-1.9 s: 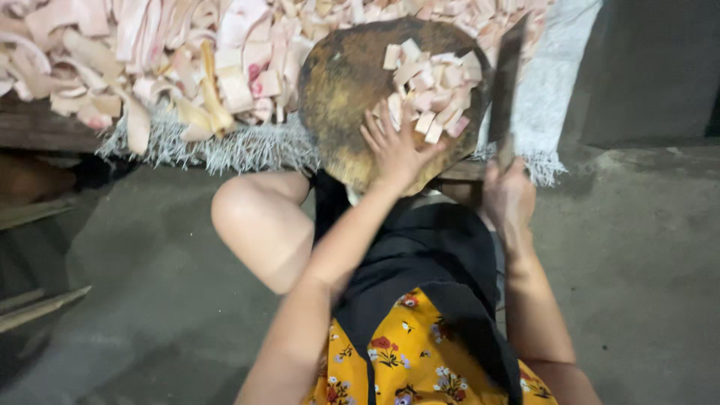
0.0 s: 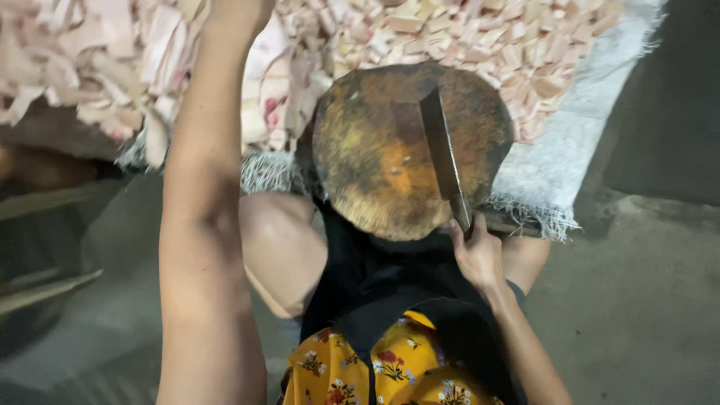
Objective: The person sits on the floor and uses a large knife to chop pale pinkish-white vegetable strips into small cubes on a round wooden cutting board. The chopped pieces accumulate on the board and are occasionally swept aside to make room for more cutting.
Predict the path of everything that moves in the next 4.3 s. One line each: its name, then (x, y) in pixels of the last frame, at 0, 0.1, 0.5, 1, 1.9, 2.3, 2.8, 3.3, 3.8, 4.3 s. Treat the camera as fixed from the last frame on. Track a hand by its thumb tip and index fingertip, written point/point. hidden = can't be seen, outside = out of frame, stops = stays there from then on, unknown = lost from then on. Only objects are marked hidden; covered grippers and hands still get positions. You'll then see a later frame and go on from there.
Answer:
large cleaver: (446, 160) (445, 161) (441, 154) (468, 158) (455, 144) (422, 131) (466, 135) (422, 145) (474, 124) (452, 131)
pale pinkish-white strip: hidden hidden hidden (231, 99) (380, 156) (382, 160) (379, 159) (384, 162) stops
right hand: (453, 223)/(467, 218) (449, 226)/(465, 221) (445, 220)/(458, 216) (464, 220)/(484, 213) (457, 208)/(472, 204) (434, 200)/(454, 194) (466, 195)/(473, 195) (433, 197)/(454, 192) (447, 194)/(465, 186) (451, 195)/(464, 192)

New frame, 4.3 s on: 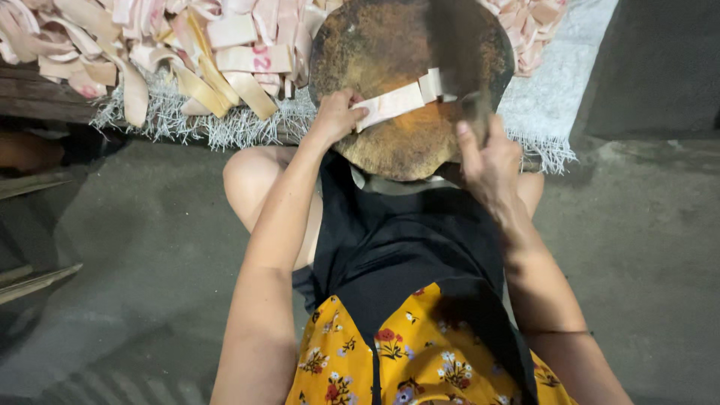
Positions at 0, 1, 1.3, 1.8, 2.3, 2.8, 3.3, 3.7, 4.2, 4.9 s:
large cleaver: (462, 62) (403, 83) (429, 61) (404, 82) (398, 74) (437, 59) (400, 78) (406, 70) (419, 92) (449, 77)
pale pinkish-white strip: hidden hidden hidden hidden hidden hidden hidden hidden (266, 29) (333, 50)
left hand: (364, 112)/(358, 105) (371, 111)/(362, 105) (375, 108)/(366, 102) (378, 110)/(368, 105) (381, 107)/(371, 100) (372, 98)/(368, 92) (377, 109)/(372, 100) (361, 94)/(360, 82) (285, 64)/(271, 46) (294, 58)/(295, 44)
right hand: (463, 132)/(475, 130) (421, 142)/(439, 139) (445, 132)/(455, 128) (425, 147)/(439, 146) (417, 147)/(433, 132) (442, 139)/(458, 127) (421, 134)/(429, 137) (423, 151)/(437, 152) (438, 155)/(454, 154) (456, 144)/(473, 140)

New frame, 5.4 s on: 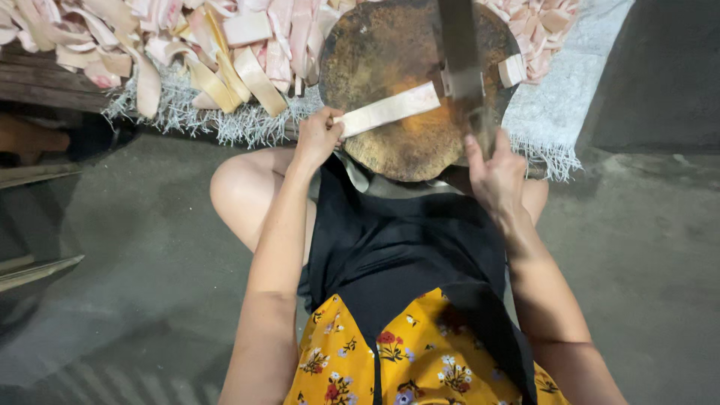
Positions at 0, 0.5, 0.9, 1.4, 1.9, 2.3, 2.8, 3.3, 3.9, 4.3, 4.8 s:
large cleaver: (465, 65) (438, 85) (467, 65) (466, 61) (428, 75) (407, 86) (479, 61) (428, 77) (408, 90) (447, 66) (433, 69)
left hand: (340, 124)/(339, 115) (344, 124)/(340, 115) (347, 126)/(342, 116) (351, 123)/(347, 116) (355, 124)/(350, 116) (362, 124)/(358, 118) (370, 120)/(366, 115) (370, 117)/(367, 111) (377, 115)/(375, 109) (382, 113)/(378, 107) (379, 107)/(378, 102)
right hand: (472, 140)/(488, 136) (452, 143)/(465, 141) (451, 137)/(470, 131) (463, 136)/(474, 134) (443, 143)/(458, 144) (424, 147)/(443, 144) (462, 132)/(474, 125) (440, 141)/(455, 144) (427, 156)/(445, 154) (439, 144)/(453, 137) (447, 145)/(459, 136)

